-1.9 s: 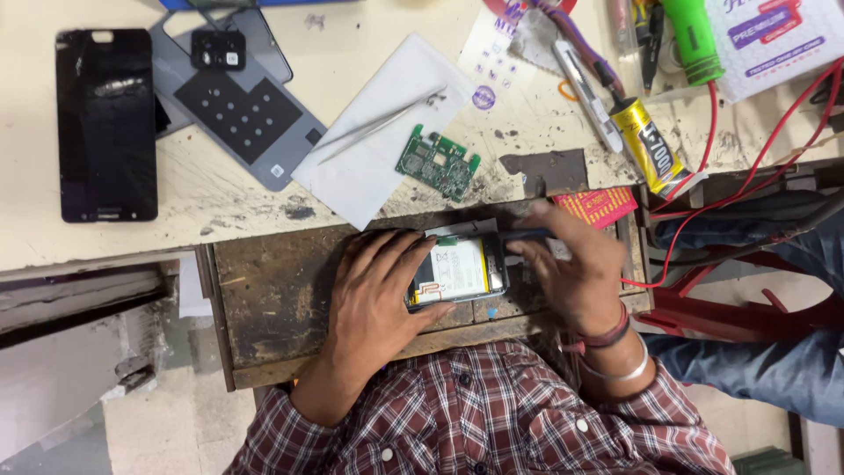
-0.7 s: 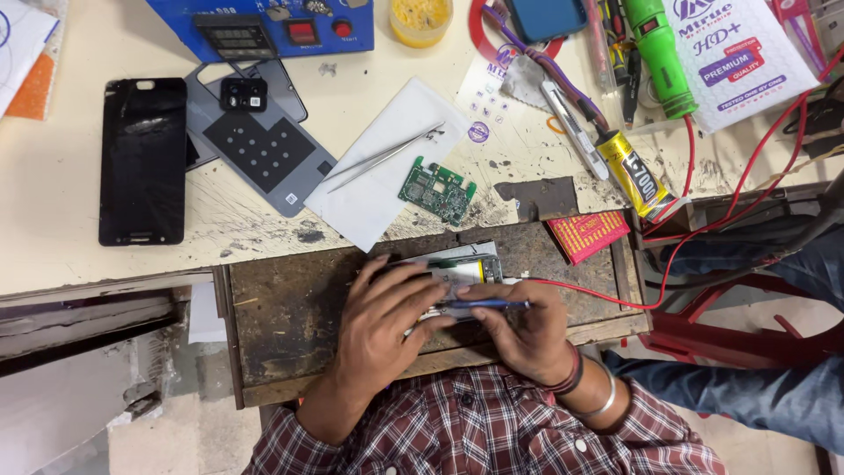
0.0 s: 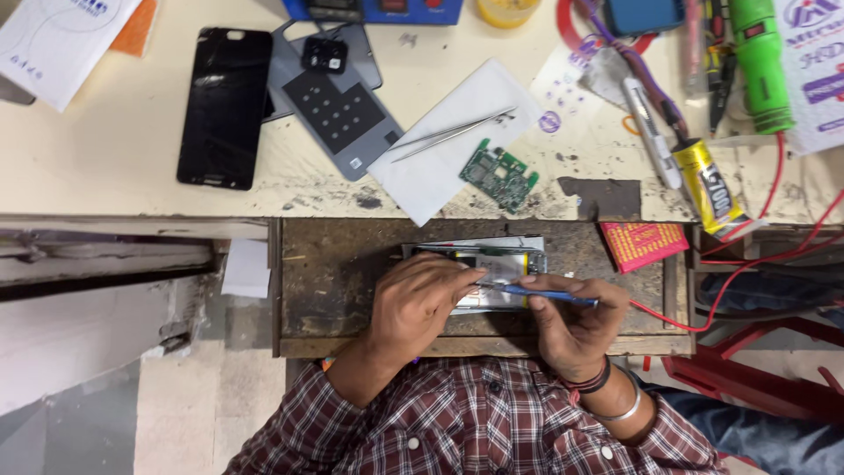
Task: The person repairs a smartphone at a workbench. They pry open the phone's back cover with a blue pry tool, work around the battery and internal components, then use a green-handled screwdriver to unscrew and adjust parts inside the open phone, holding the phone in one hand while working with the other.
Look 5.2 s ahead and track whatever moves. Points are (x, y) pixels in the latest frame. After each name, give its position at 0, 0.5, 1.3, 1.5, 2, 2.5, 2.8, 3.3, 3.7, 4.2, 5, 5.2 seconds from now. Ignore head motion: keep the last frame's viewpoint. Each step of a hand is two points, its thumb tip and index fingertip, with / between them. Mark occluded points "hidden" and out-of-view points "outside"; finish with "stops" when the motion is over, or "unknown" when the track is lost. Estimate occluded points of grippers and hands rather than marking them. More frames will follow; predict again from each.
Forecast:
open smartphone with exposed battery: (477, 280) (466, 282) (469, 283) (475, 280) (465, 274) (467, 264) (469, 269) (483, 279) (477, 281) (475, 294) stops
blue precision screwdriver: (538, 293) (544, 295) (532, 301) (530, 298) (516, 291) (511, 290) (512, 295) (544, 278) (593, 264) (605, 295) (596, 313) (594, 320)
left hand: (474, 288)/(482, 272) (466, 286)/(476, 272) (468, 296)/(474, 274) (460, 293)/(471, 273) (451, 284)/(458, 270) (466, 284)/(474, 257) (470, 284)/(478, 252) (482, 306)/(473, 245) (490, 327)/(479, 244) (484, 333)/(470, 257) (484, 340)/(471, 266) (483, 340)/(471, 264)
right hand: (538, 297)/(575, 290) (546, 294)/(588, 288) (533, 304)/(570, 295) (523, 301)/(556, 292) (512, 294)/(538, 285) (508, 292)/(531, 282) (506, 294)/(525, 284) (535, 278)/(565, 259) (585, 265)/(635, 242) (596, 293)/(648, 277) (578, 311)/(627, 294) (576, 323)/(622, 303)

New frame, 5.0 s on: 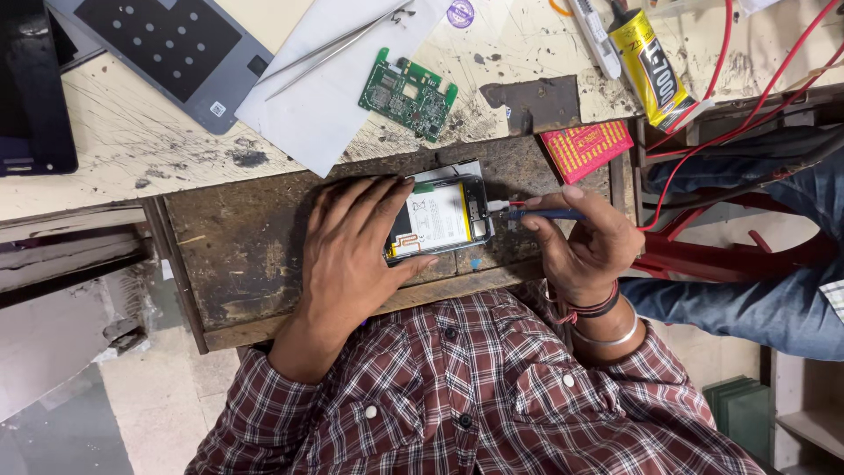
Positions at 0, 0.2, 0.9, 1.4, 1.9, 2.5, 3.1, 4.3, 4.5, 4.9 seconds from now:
open smartphone with exposed battery: (417, 220) (417, 221) (417, 223) (415, 223) (417, 221) (417, 216) (408, 215) (389, 224) (400, 216) (407, 213)
blue precision screwdriver: (543, 214) (542, 222) (523, 243) (521, 238) (527, 240) (522, 234) (529, 215) (467, 188) (476, 204) (468, 208)
left hand: (431, 266)/(402, 187) (430, 266)/(401, 185) (429, 268)/(401, 187) (431, 266)/(402, 187) (433, 265)/(402, 185) (434, 256)/(403, 177) (433, 253)/(402, 178) (383, 212)/(360, 196) (397, 218)/(375, 188) (392, 212)/(388, 205)
right hand: (525, 215)/(574, 185) (525, 229)/(570, 196) (515, 261)/(518, 248) (517, 247)/(531, 224) (519, 248)/(538, 222) (518, 232)/(522, 211) (514, 216)/(548, 191) (478, 191)/(499, 173) (485, 207)/(508, 194) (479, 211)/(499, 198)

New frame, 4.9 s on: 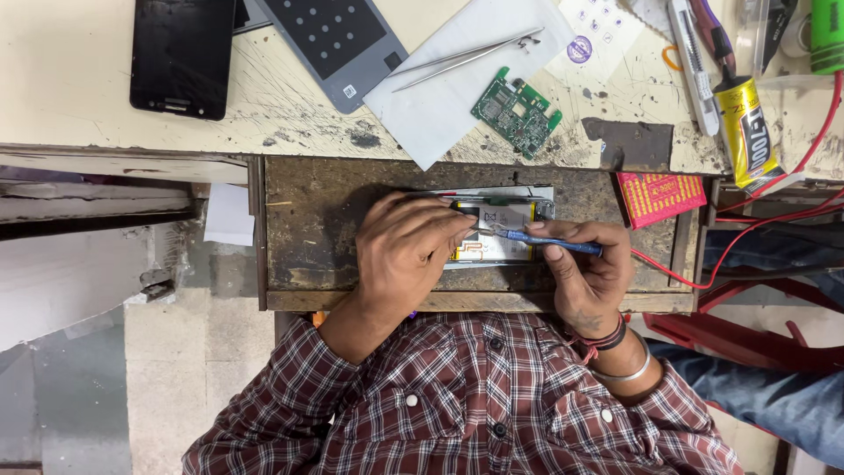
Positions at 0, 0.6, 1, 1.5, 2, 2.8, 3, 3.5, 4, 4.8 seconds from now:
blue precision screwdriver: (541, 240) (540, 242) (541, 242) (548, 241) (644, 246) (586, 236) (590, 232) (590, 226) (587, 221) (599, 217)
left hand: (467, 229)/(466, 221) (463, 230)/(465, 225) (473, 236)/(468, 225) (480, 240)/(472, 210) (487, 283)/(474, 203) (484, 277)/(472, 202) stops
right hand: (552, 246)/(575, 236) (548, 248)/(572, 239) (550, 249)/(574, 239) (559, 245)/(588, 233) (647, 242)/(707, 235) (596, 242)/(611, 229) (582, 233)/(604, 216) (583, 226)/(609, 200) (577, 226)/(605, 193) (581, 222)/(643, 184)

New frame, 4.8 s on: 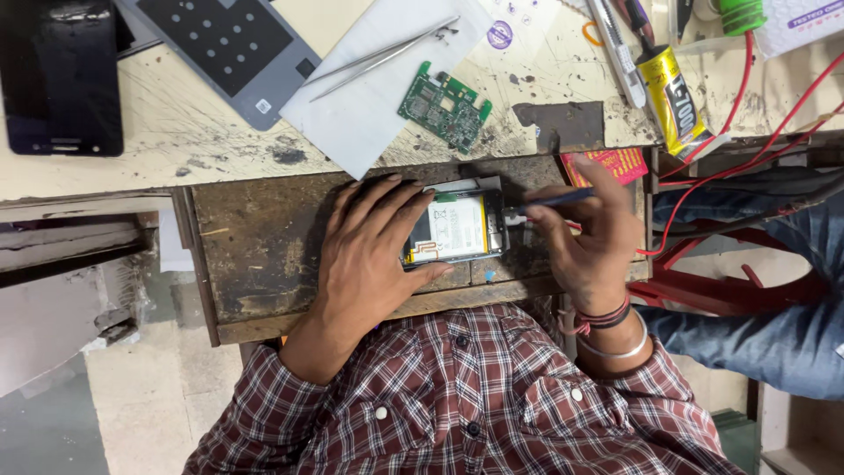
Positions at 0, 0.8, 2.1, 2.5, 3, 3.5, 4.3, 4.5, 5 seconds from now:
blue precision screwdriver: (551, 201) (496, 239) (500, 240) (529, 229) (599, 236) (556, 262) (521, 255) (524, 243) (515, 238)
left hand: (446, 271)/(423, 197) (433, 249)/(433, 241) (434, 249)/(432, 237) (444, 262)/(429, 212) (408, 278)/(380, 195) (390, 281)/(365, 196) (390, 277)/(365, 195) (390, 274)/(367, 191) (394, 272)/(374, 192)
right hand: (535, 207)/(588, 163) (491, 243)/(534, 221) (494, 244)/(541, 226) (524, 233)/(577, 210) (587, 230)/(652, 217) (539, 267)/(591, 241) (517, 263)/(537, 241) (522, 255)/(525, 232) (523, 254)/(531, 228)

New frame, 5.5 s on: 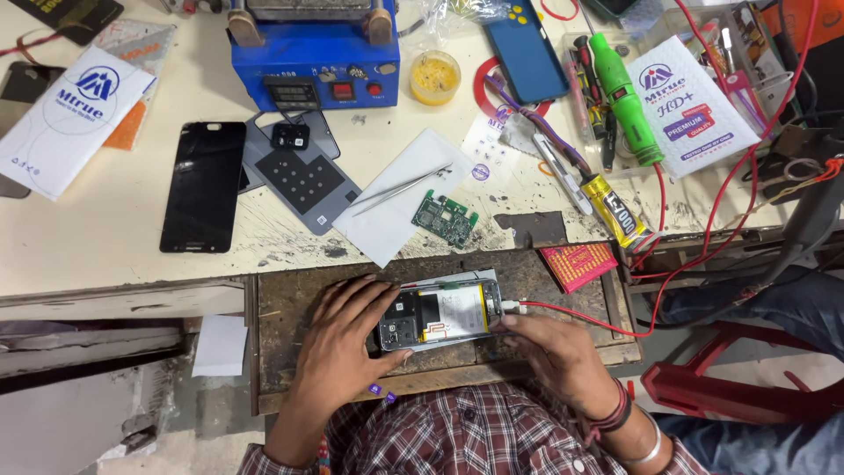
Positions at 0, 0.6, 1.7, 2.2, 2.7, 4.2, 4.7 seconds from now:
open smartphone with exposed battery: (439, 315) (441, 315) (437, 286) (436, 281) (443, 272) (413, 282) (477, 312)
blue precision screwdriver: (517, 331) (544, 259) (484, 195) stops
left hand: (405, 357)/(391, 286) (408, 360)/(395, 283) (404, 310)/(381, 261) (406, 301)/(376, 257) (416, 295)/(386, 255) (397, 300)/(382, 256) (419, 363)/(374, 289)
right hand: (510, 342)/(512, 316) (523, 288)/(550, 235) (622, 6)/outside (624, 8)/outside outside (468, 289)/(449, 255) (548, 335)/(532, 300)

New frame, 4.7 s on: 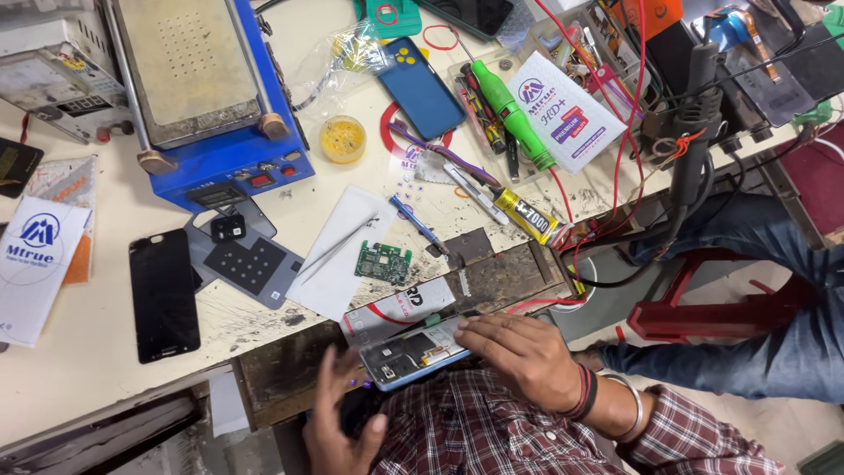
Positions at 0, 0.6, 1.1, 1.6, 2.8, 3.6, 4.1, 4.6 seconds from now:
open smartphone with exposed battery: (419, 351) (407, 302) (410, 286) (334, 328) (312, 353) (313, 359) (322, 360) (334, 352)
red charging cable: (578, 251) (607, 201) (616, 196) (617, 232) hidden hidden (727, 87) (708, 117)
left hand: (384, 405)/(335, 347) (427, 297)/(425, 261) (418, 281)/(418, 242) (341, 325)/(368, 292) (329, 348)/(348, 313) (327, 351)/(348, 318) (340, 349)/(362, 318) (354, 348)/(377, 318)
right hand: (483, 353)/(461, 330) (493, 318)/(496, 293) (496, 300)/(494, 283) (566, 286)/(563, 268) unknown

